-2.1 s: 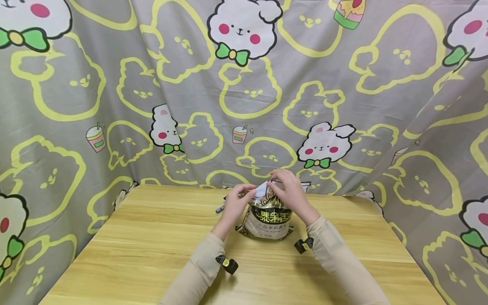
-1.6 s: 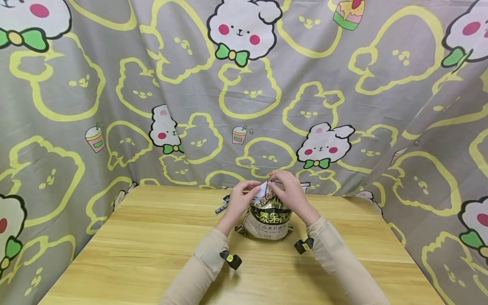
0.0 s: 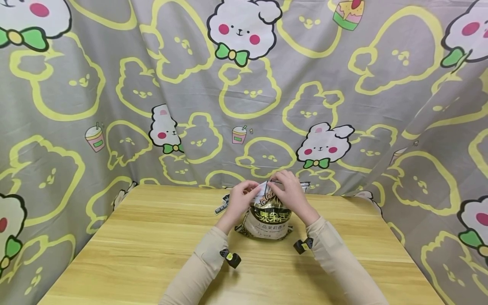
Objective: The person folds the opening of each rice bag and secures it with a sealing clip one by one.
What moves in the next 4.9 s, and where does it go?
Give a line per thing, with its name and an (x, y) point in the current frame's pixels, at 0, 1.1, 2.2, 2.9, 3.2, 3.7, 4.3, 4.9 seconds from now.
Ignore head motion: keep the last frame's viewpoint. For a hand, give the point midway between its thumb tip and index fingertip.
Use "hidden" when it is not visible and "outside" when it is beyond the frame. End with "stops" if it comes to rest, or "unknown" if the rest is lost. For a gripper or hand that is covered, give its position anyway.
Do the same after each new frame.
left hand: (261, 188) (254, 194) (250, 197) (258, 190) (262, 188) (264, 187) (258, 190) (255, 192)

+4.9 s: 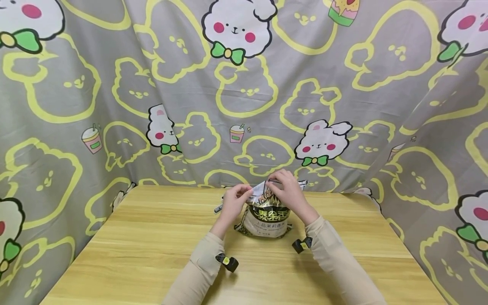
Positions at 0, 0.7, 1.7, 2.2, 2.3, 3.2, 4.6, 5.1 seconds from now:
left hand: (253, 191) (252, 191) (230, 184) (221, 187) (219, 187) (219, 195) (222, 197) (224, 198)

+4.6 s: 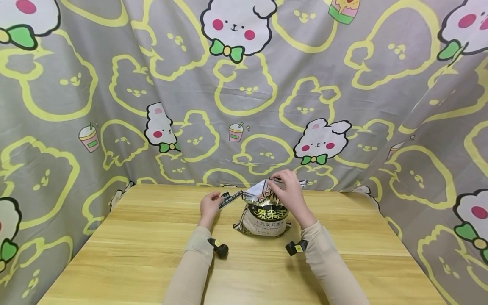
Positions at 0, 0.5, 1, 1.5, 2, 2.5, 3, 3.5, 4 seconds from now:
black and white sealing clip: (228, 200) (228, 200) (228, 199) (228, 199) (226, 199) (226, 202) (225, 202) (223, 201) (217, 199)

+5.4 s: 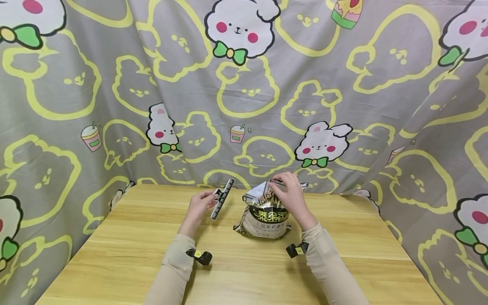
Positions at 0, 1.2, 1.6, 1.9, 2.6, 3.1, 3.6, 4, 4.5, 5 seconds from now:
black and white sealing clip: (222, 198) (229, 192) (233, 194) (235, 194) (238, 195) (239, 197) (240, 199) (241, 200) stops
left hand: (216, 195) (222, 189) (226, 190) (227, 190) (231, 191) (232, 193) (234, 194) (235, 195) (238, 195) (239, 195)

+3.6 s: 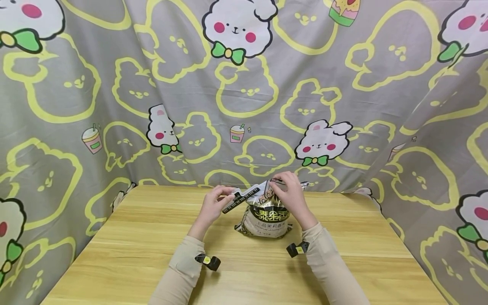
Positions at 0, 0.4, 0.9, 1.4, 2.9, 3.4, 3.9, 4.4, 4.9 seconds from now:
right hand: (272, 182) (271, 183) (271, 183) (271, 183) (271, 183) (273, 182) (280, 182) (283, 183) (286, 184)

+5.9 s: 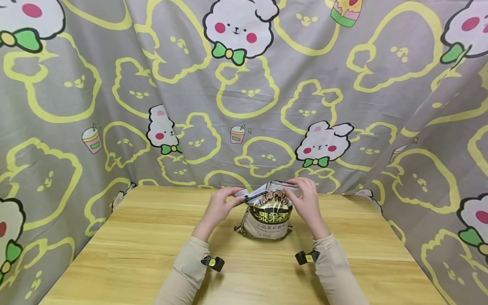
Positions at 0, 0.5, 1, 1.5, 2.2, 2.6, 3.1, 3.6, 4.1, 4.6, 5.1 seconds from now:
black and white sealing clip: (250, 199) (251, 197) (253, 196) (256, 194) (260, 191) (261, 190) (263, 189) stops
left hand: (244, 196) (246, 194) (247, 194) (251, 191) (255, 189) (256, 189) (257, 188) stops

